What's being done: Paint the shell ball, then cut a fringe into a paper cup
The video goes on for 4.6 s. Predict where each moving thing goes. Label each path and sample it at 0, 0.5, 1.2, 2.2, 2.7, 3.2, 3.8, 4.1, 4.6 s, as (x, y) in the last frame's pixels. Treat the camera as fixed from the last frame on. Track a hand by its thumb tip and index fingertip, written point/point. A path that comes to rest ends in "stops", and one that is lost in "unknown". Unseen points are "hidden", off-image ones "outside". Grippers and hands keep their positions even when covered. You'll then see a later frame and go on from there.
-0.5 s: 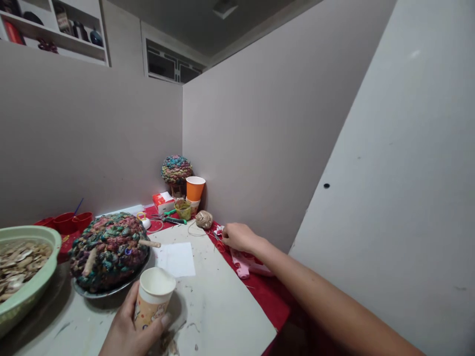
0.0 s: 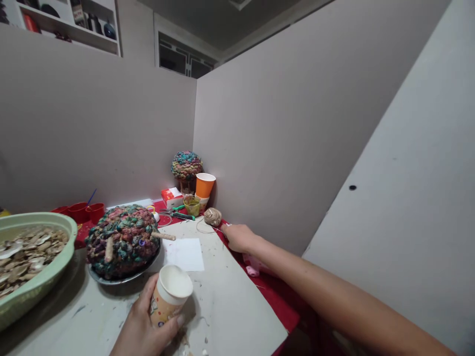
printed paper cup: (170, 296) (171, 295) (172, 296) (172, 295) (172, 297) (161, 282) (140, 258) (140, 261) (148, 270)
red-handled scissors: (221, 232) (223, 234) (228, 237) (227, 216) (216, 242) (210, 244) (191, 220) (186, 223) (185, 242)
painted shell ball with wooden sticks: (123, 240) (123, 240) (123, 240) (123, 240) (123, 240) (123, 240) (115, 222) (115, 217) (115, 217)
shallow metal dish: (126, 275) (126, 275) (126, 275) (126, 275) (126, 275) (126, 275) (116, 250) (117, 245) (117, 245)
left hand: (177, 308)/(167, 273) (176, 305)/(165, 273) (176, 316)/(167, 273) (173, 315)/(168, 272) (176, 323)/(170, 275) (166, 300)/(160, 267) (149, 266)/(139, 247) (148, 268)/(137, 248) (155, 266)/(149, 255)

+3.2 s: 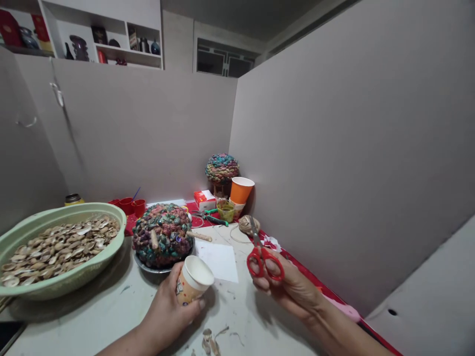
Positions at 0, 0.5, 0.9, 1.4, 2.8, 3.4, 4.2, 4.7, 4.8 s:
printed paper cup: (193, 281) (174, 253) (174, 257) (181, 267) (186, 267) (184, 268) stops
red-handled scissors: (261, 257) (231, 229) (221, 233) (212, 253) (209, 276) stops
painted shell ball with wooden sticks: (163, 235) (154, 216) (153, 211) stops
shallow metal dish: (163, 267) (155, 242) (155, 238) stops
left hand: (198, 300)/(192, 266) (182, 263)/(173, 243) (181, 265)/(172, 243) (189, 265)/(182, 253) (189, 267)/(188, 261) (188, 265)/(188, 262) (189, 272)/(186, 265) stops
right hand: (265, 261)/(255, 268) (229, 233)/(224, 238) (217, 239)/(219, 246) (209, 263)/(219, 270) (220, 283)/(226, 282) (219, 279)/(226, 282) (222, 285)/(230, 285) stops

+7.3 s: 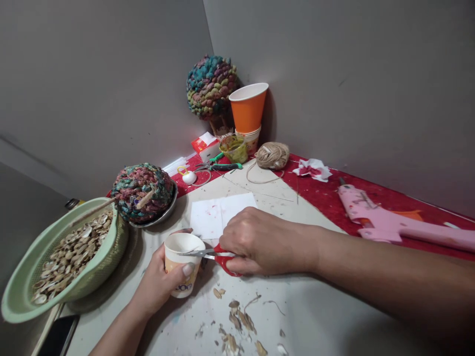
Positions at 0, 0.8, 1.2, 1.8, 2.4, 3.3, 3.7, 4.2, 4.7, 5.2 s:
printed paper cup: (183, 264) (185, 265) (184, 264) (180, 273) (181, 271) (178, 267) (176, 269) (182, 271) stops
left hand: (191, 262)/(185, 229) (195, 263)/(187, 232) (198, 264)/(188, 233) (184, 270)/(190, 244) (190, 269)/(189, 240) (184, 264)/(185, 235) (181, 264)/(182, 236) (193, 266)/(185, 237) (190, 262)/(187, 239) (191, 269)/(186, 236)
right hand: (227, 261)/(240, 259) (228, 260)/(239, 260) (228, 263)/(238, 261) (231, 266)/(241, 267) (231, 264)/(240, 263) (241, 261)/(254, 260) (237, 268)/(252, 261) (232, 271)/(245, 268) (228, 264)/(236, 265) (228, 267)/(237, 266)

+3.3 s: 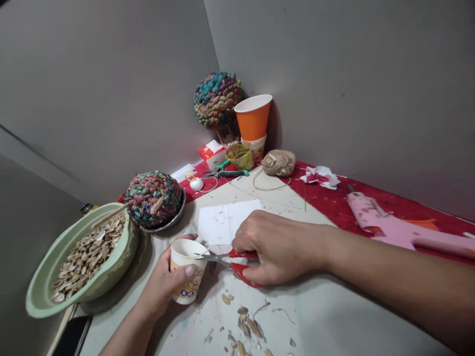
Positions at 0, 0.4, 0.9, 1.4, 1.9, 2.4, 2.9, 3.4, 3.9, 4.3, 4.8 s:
printed paper cup: (188, 270) (186, 272) (192, 274) (192, 274) (194, 276) (191, 276) (190, 274) (193, 275) (195, 277) (190, 277) (191, 275)
left hand: (194, 266)/(194, 240) (191, 266)/(191, 241) (202, 269)/(194, 242) (200, 265)/(195, 243) (200, 272)/(195, 240) (200, 273)/(201, 260) (199, 271)/(198, 258) (206, 277)/(204, 261) (213, 278)/(208, 259) (195, 280)/(204, 251) (201, 276)/(202, 251)
right hand: (249, 266)/(262, 265) (245, 273)/(261, 266) (240, 276)/(254, 274) (236, 269)/(244, 271) (236, 272)/(246, 271) (237, 270)/(247, 270) (234, 270)/(245, 268) (234, 271)/(244, 270) stops

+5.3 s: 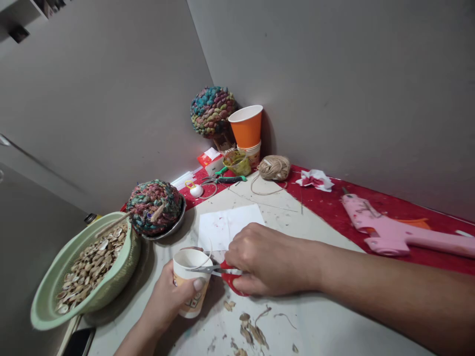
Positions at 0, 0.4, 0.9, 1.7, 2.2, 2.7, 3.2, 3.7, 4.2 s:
left hand: (204, 281)/(203, 257) (209, 281)/(205, 258) (212, 280)/(205, 258) (199, 281)/(203, 266) (205, 282)/(204, 261) (210, 281)/(206, 261) (194, 286)/(207, 263) (205, 283)/(204, 270) (207, 279)/(203, 263)

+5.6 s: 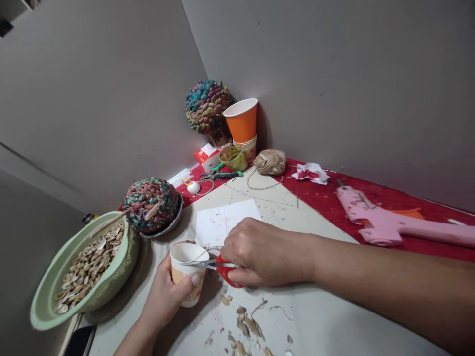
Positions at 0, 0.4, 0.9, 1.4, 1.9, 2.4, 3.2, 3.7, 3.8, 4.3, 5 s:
left hand: (202, 272)/(196, 250) (206, 272)/(195, 247) (204, 268)/(192, 246) (204, 271)/(192, 245) (204, 268)/(192, 245) (205, 273)/(192, 244) (201, 279)/(196, 247) (208, 279)/(197, 249) (207, 278)/(197, 249) (209, 280)/(198, 249) (199, 283)/(202, 255)
right hand: (229, 270)/(239, 268) (233, 276)/(239, 267) (230, 272)/(240, 268) (232, 280)/(240, 272) stops

